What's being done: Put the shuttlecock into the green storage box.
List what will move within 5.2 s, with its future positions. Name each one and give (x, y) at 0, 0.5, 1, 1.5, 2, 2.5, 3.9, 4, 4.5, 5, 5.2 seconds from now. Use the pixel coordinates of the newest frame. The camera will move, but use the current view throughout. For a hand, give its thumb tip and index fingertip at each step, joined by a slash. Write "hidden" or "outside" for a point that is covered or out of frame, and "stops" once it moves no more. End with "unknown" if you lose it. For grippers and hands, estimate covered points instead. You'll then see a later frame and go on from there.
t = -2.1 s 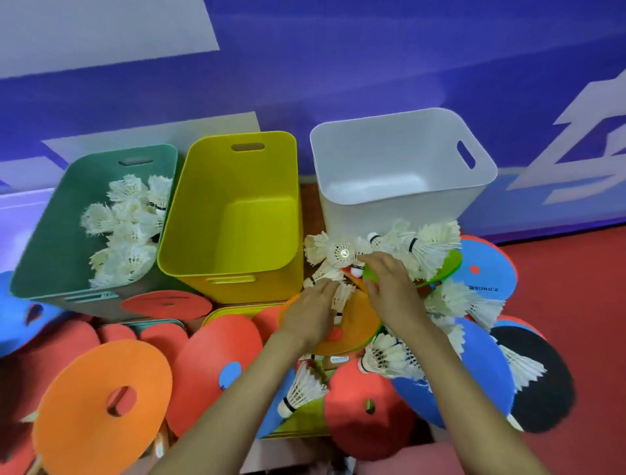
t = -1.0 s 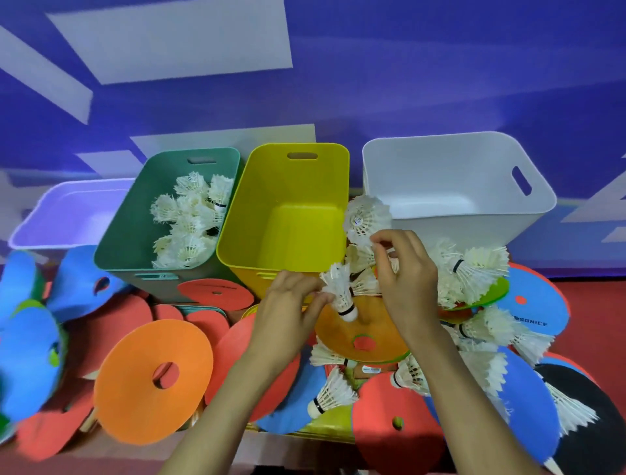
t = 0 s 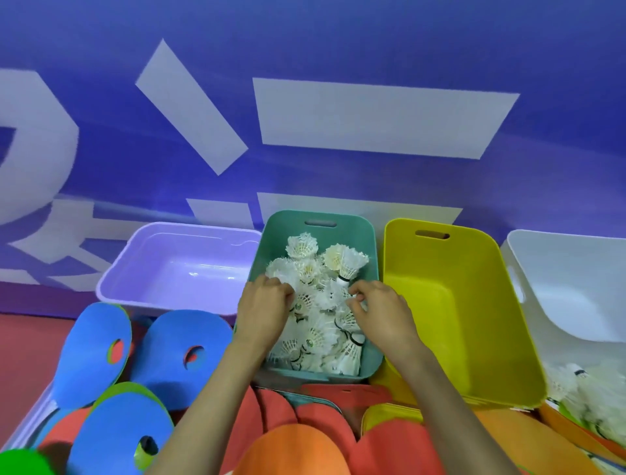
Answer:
white feather shuttlecock: (283, 273) (310, 300) hidden hidden hidden hidden hidden hidden hidden hidden hidden
white feather shuttlecock: (335, 296) (355, 315) (355, 315) hidden hidden hidden hidden hidden hidden hidden hidden
white feather shuttlecock: hidden hidden hidden (611, 409) (593, 386) outside (304, 234) (305, 243) (310, 245) (305, 244) (305, 244)
white feather shuttlecock: outside outside outside outside outside outside (333, 247) (332, 247) (337, 249) stops
left hand: (283, 296)/(288, 301) (300, 320)/(306, 303) (527, 452)/(527, 433) (614, 463)/(608, 428) (607, 412)/(607, 386) outside/(619, 406) (289, 237)/(291, 239) (288, 239)/(293, 240) (289, 255)/(299, 254) (362, 283)/(358, 256) (485, 332)/(485, 304)
right hand: (351, 293)/(349, 285) (368, 312)/(365, 293) (579, 417)/(568, 387) outside outside outside (328, 236)/(340, 230) (323, 242)/(337, 229) (340, 264)/(338, 254) (414, 287)/(412, 263) (548, 340)/(538, 314)

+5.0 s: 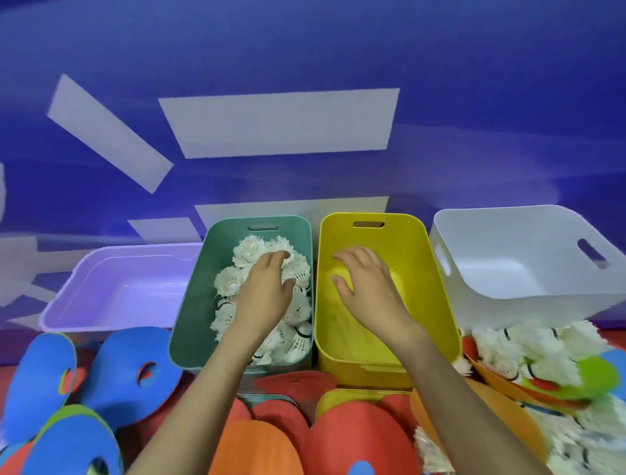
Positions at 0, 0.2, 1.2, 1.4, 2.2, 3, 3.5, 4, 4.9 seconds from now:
white feather shuttlecock: hidden hidden (516, 362) (531, 364) (265, 309) (234, 331) (238, 336) (234, 340) hidden
white feather shuttlecock: hidden hidden (543, 338) (558, 346) (350, 285) (272, 327) (271, 339) (262, 338) hidden
left hand: (291, 276)/(286, 252) (394, 303)/(393, 278) (517, 367)/(516, 360) (531, 366)/(529, 364) (271, 325)/(260, 330) (220, 334)/(225, 333) (211, 339)/(233, 332) (233, 327)/(224, 338) (500, 367)/(502, 348)
right hand: (333, 273)/(331, 251) (445, 302)/(440, 280) (545, 353)/(534, 334) (567, 350)/(555, 335) (363, 300)/(349, 294) (270, 312)/(266, 318) (272, 336)/(269, 350) (271, 339)/(271, 338) (544, 363)/(537, 343)

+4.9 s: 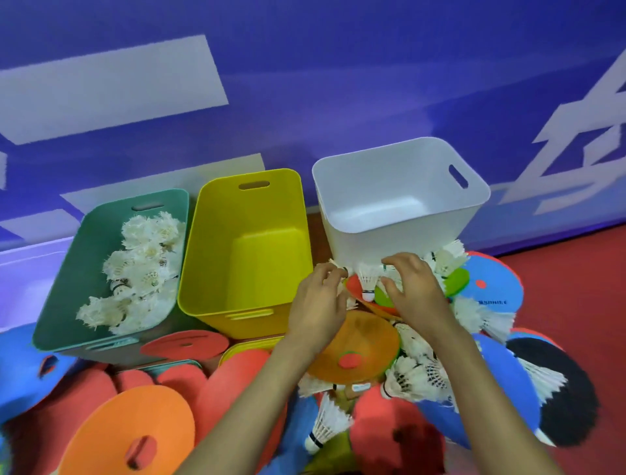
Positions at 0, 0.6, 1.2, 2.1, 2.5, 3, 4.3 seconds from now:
white feather shuttlecock: (339, 271) (375, 269) (357, 253) (47, 276) (114, 287) (109, 280) hidden
white feather shuttlecock: (393, 277) (423, 282) (400, 252) (132, 244) (143, 261) (136, 274) hidden
left hand: (343, 292)/(346, 275) (374, 284)/(374, 271) (361, 270)/(366, 266) (48, 298)/(60, 268) (98, 296)/(122, 281) (108, 294)/(121, 288) (358, 302)/(352, 278)
right hand: (387, 281)/(384, 265) (417, 290)/(412, 287) (410, 256)/(396, 253) (128, 257)/(127, 246) (147, 277)/(141, 274) (149, 278)/(134, 279) (397, 289)/(393, 272)

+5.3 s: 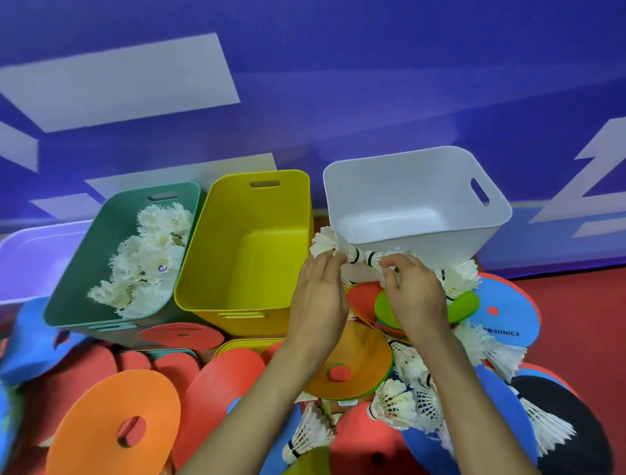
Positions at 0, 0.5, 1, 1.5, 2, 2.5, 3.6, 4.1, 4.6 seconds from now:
white feather shuttlecock: (335, 246) (137, 270) (85, 226) (123, 217) (109, 226) (124, 249) stops
white feather shuttlecock: (384, 261) (229, 236) (170, 212) (181, 210) (180, 212) (174, 216) stops
white feather shuttlecock: hidden hidden hidden hidden hidden hidden hidden (341, 305) (351, 322)
green-banded white shuttlecock: hidden (400, 283) (400, 283) (400, 283) (400, 283) (400, 283) (400, 283) (397, 283) (386, 286)
left hand: (334, 275)/(343, 257) (120, 271)/(136, 265) (83, 245)/(85, 217) (117, 237)/(136, 215) (98, 240)/(118, 229) (138, 254)/(138, 257) (362, 315)/(366, 295) (329, 319)/(333, 303) (339, 322)/(338, 291)
right hand: (390, 265)/(382, 258) (220, 253)/(214, 247) (145, 230)/(150, 216) (168, 230)/(164, 225) (165, 228)/(160, 222) (164, 239)/(157, 222) (403, 315)/(405, 295) (396, 290)/(400, 275) (390, 293)/(389, 288)

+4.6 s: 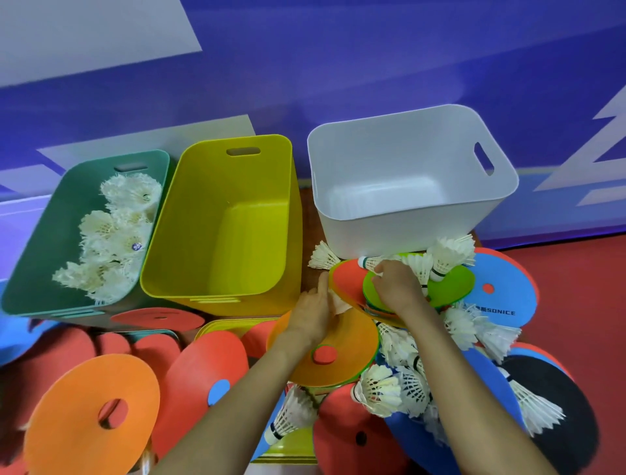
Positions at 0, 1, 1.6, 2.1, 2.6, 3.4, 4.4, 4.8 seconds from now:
white feather shuttlecock: (337, 303) (176, 245) (22, 231) (60, 210) (93, 210) (94, 227) (84, 222) (84, 222)
green-banded white shuttlecock: (377, 263) (245, 202) (93, 209) (127, 233) (105, 246) (124, 241) stops
left hand: (325, 303)/(324, 270) (196, 270)/(178, 270) (19, 241)/(25, 248) (48, 226)/(59, 229) (76, 225)/(83, 204) (80, 247)/(98, 241) (215, 331)/(221, 306) (301, 404)/(290, 392)
right hand: (380, 272)/(379, 266) (239, 222)/(240, 208) (75, 217)/(84, 205) (101, 256)/(111, 248) (102, 243)/(104, 228) (131, 238)/(132, 220) (269, 298)/(263, 270) (357, 373)/(358, 350)

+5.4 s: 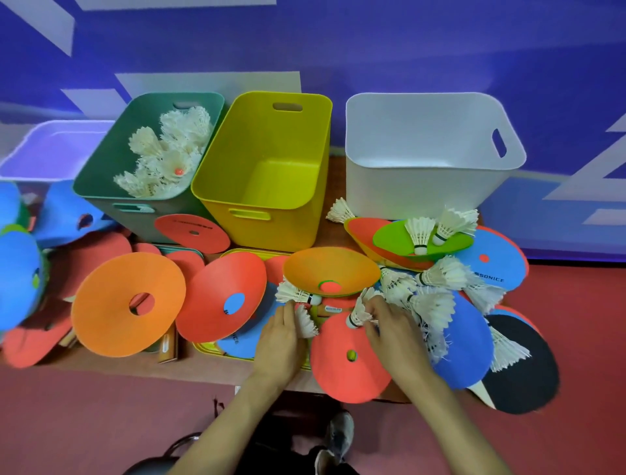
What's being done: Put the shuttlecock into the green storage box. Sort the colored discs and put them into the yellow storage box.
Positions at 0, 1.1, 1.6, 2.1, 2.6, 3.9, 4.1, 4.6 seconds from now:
white feather shuttlecock: (305, 322) (166, 195) (82, 125) (141, 135) (145, 140) (151, 138) stops
white feather shuttlecock: (364, 308) (239, 188) (148, 123) (169, 147) (173, 161) (169, 167) stops
left hand: (299, 335)/(290, 301) (198, 212)/(170, 193) (95, 143)/(99, 150) (132, 148)/(141, 137) (141, 153)/(163, 137) (158, 156)/(154, 121) (177, 207)/(179, 180) (202, 312)/(208, 297)
right hand: (371, 328)/(369, 316) (245, 191)/(251, 187) (155, 129)/(155, 128) (181, 155)/(178, 152) (192, 164)/(189, 163) (194, 148)/(191, 116) (220, 185)/(217, 160) (253, 276)/(269, 264)

